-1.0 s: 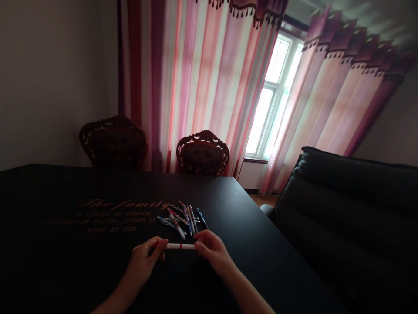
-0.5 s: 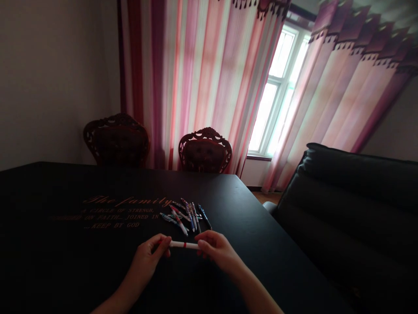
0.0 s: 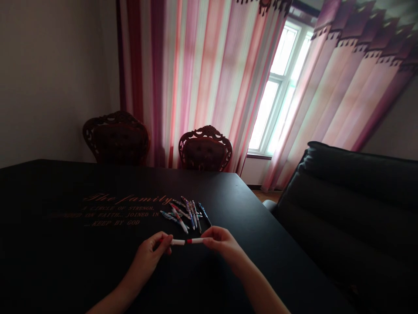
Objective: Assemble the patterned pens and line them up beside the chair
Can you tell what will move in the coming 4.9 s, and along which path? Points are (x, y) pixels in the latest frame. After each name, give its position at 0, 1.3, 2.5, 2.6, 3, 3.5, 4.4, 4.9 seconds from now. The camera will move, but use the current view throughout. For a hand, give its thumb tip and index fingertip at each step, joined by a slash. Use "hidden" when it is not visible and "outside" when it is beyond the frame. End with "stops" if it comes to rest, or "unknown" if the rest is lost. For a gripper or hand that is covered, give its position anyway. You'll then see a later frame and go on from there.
white pen barrel with red threaded end: (198, 240) (211, 239) (217, 241) (216, 241) (204, 252) (203, 248) (203, 248) (201, 252)
short white rear pen barrel: (177, 242) (177, 254) (175, 255) (175, 254) (176, 253) (176, 254) (179, 253) (180, 248)
black ink refill: (186, 242) (195, 252) (197, 253) (195, 253) (188, 261) stops
left hand: (173, 235)/(170, 251) (180, 262)/(179, 252) (177, 262)/(179, 254) (178, 257)/(180, 253) (178, 254)/(179, 254) (180, 255)/(180, 255) (177, 251)/(183, 252) (177, 248)/(180, 248)
right hand: (202, 240)/(203, 240) (213, 229)/(215, 233) (214, 247)/(211, 247) (211, 250)/(209, 249) (201, 262)/(199, 253) (200, 247)/(194, 245) (196, 253)/(196, 249) (189, 257)/(189, 255)

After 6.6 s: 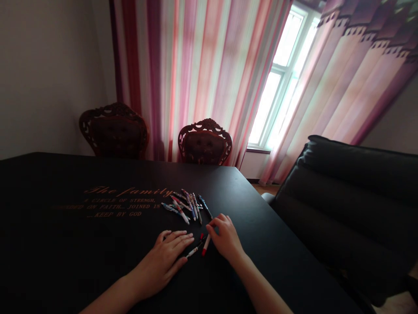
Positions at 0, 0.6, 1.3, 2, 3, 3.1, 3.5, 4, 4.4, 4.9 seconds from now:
white pen barrel with red threaded end: (206, 244) (202, 253) stops
short white rear pen barrel: hidden hidden hidden (173, 242) (169, 230) (170, 231) (173, 235) (175, 236) (178, 241) (180, 246)
small red pen button: (202, 236) (202, 236) (202, 236) (202, 236) (201, 243) (201, 243) (201, 242) (201, 241) (199, 226) (188, 232)
left hand: (186, 258)/(198, 242) (183, 256)/(197, 242) (179, 239)/(184, 229) (174, 240)/(176, 242) (173, 226)/(174, 219) (174, 226)/(174, 220) (179, 229)/(178, 227) (179, 230)/(180, 229) (183, 237)/(185, 235) (185, 241)/(188, 240)
right hand: (209, 226)/(208, 230) (202, 232)/(202, 237) (194, 222)/(185, 223) (221, 211)/(214, 216) (203, 239)/(202, 239) (203, 239)/(201, 240) (202, 240)/(201, 242) (204, 239)/(202, 242) (206, 224)/(204, 226) (193, 231)/(192, 235)

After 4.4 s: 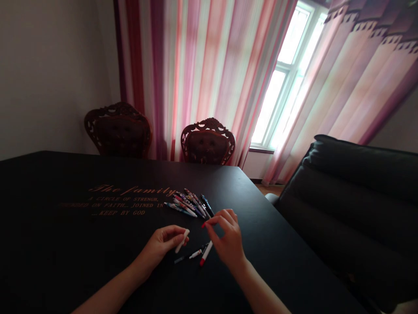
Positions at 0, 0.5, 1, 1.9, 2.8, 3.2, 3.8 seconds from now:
small red pen button: (204, 226) (193, 232) (192, 233) hidden (177, 248) stops
right hand: (210, 224)/(208, 226) (197, 231)/(196, 235) (196, 234)/(194, 237) (207, 225)/(203, 227) (200, 235)/(193, 227) (202, 253)/(200, 253) (199, 262)/(197, 259)

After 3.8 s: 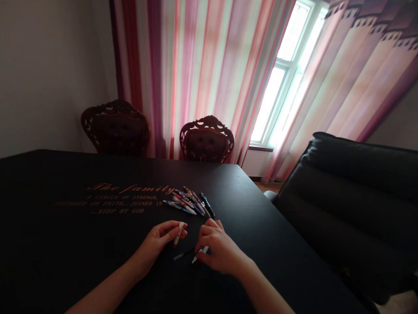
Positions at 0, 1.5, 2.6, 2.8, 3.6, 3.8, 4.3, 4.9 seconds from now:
white pen barrel with red threaded end: (206, 249) (206, 249) (237, 270) (239, 272) (213, 252) stops
short white rear pen barrel: (179, 233) (186, 238) (184, 230) (183, 229) (183, 230) (183, 230) (177, 223) (182, 230)
black ink refill: (187, 252) (187, 252) (187, 252) (187, 252) (187, 252) (189, 247) (203, 219) (202, 226)
small white click plunger: (195, 258) (193, 235) hidden hidden hidden hidden hidden hidden
left hand: (182, 228)/(187, 226) (189, 239)/(193, 241) (185, 229)/(190, 231) (186, 229)/(190, 231) (186, 229)/(190, 230) (186, 230)/(190, 230) (179, 225)/(181, 221) (185, 231)/(187, 230)
right hand: (198, 259)/(196, 256) (197, 235)/(192, 235) (248, 285)/(234, 261) (245, 280)/(233, 266) (207, 245)/(206, 239) (201, 241)/(201, 236) (214, 221)/(214, 222) (213, 220)/(213, 223)

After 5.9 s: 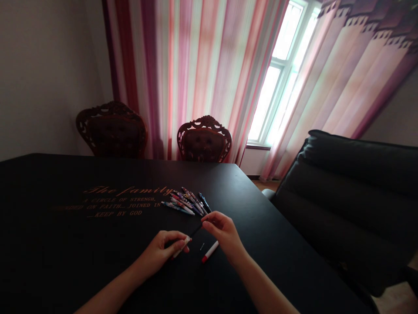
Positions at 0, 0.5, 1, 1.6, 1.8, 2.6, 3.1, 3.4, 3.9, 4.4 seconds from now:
white pen barrel with red threaded end: (211, 250) (211, 250) (211, 250) (211, 250) (211, 250) (211, 250) (224, 209) (225, 208) (222, 210) (214, 214)
short white rear pen barrel: (182, 247) (181, 251) (180, 243) (181, 250) (181, 251) (179, 244) (180, 229) (181, 235) stops
black ink refill: (196, 230) (192, 235) (187, 229) (194, 229) (195, 231) (189, 226) (185, 225) (195, 225) stops
small metal spring: (202, 246) (202, 246) (206, 232) (210, 216) (207, 217) hidden hidden (206, 219) (205, 221) hidden
left hand: (188, 240)/(191, 246) (189, 243)/(190, 249) (186, 234)/(188, 237) (190, 241)/(190, 246) (189, 243)/(190, 248) (186, 234)/(187, 238) (182, 229)/(183, 231) (185, 235)/(185, 238) stops
right hand: (203, 223)/(202, 222) (196, 229)/(196, 227) (203, 251)/(201, 247) (214, 213)/(212, 211) (214, 213)/(213, 211) (208, 234)/(208, 229) (226, 210)/(226, 208) (231, 205)/(228, 203) (227, 207)/(224, 204) (219, 212)/(216, 211)

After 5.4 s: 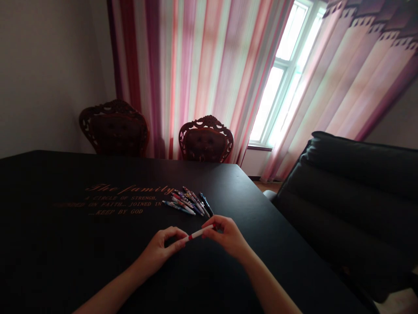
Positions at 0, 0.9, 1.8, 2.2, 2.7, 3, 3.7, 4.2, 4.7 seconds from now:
white pen barrel with red threaded end: (201, 231) (198, 236) (198, 232) (197, 234) (198, 232) (200, 228) (204, 224) (208, 225) (295, 270)
short white rear pen barrel: (182, 241) (178, 241) (177, 237) (177, 237) (177, 237) (182, 230) (183, 223) (188, 218) (279, 249)
small red pen button: hidden hidden hidden hidden hidden hidden (171, 222) (177, 215) (271, 235)
left hand: (188, 239)/(190, 242) (187, 243)/(192, 239) (186, 238)/(189, 236) (186, 237)/(189, 236) (186, 239)/(188, 236) (179, 226)/(185, 224) (173, 221)/(179, 219) (170, 216)/(183, 220) (174, 221)/(185, 225)
right hand: (203, 232)/(203, 230) (200, 229)/(204, 246) (201, 232)/(204, 235) (202, 233)/(205, 242) (201, 237)/(202, 234) (203, 230)/(205, 228) (206, 225)/(207, 225) (211, 226)/(211, 227) (301, 277)/(300, 286)

